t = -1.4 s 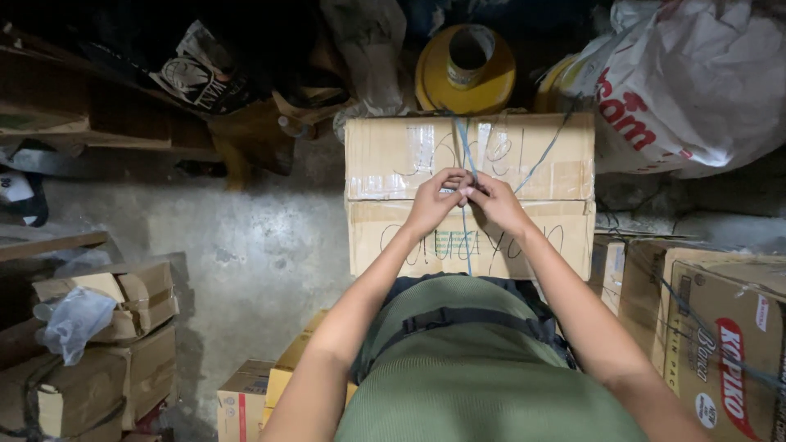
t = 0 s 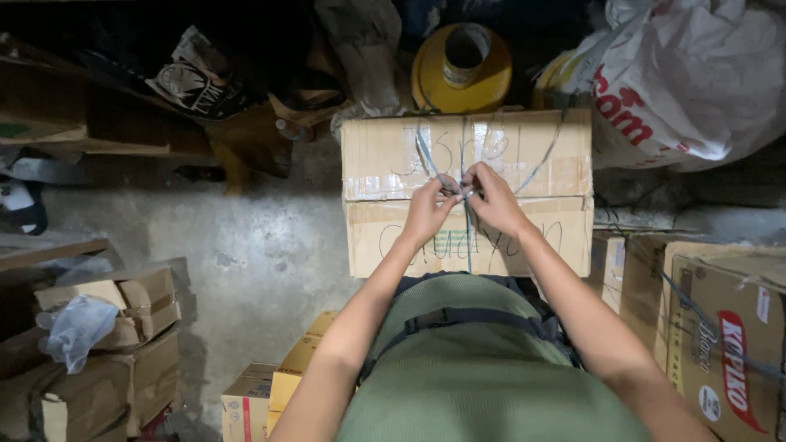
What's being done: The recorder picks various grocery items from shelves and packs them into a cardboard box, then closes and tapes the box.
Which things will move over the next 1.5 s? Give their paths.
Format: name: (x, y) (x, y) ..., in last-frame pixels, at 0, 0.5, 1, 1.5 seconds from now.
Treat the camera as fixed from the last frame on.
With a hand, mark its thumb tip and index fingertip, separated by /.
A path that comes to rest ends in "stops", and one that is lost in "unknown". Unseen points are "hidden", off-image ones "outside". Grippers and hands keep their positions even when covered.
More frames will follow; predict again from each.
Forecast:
right hand: (472, 194)/(472, 177) (480, 197)/(477, 194) (481, 183)/(475, 188) (469, 191)/(465, 188)

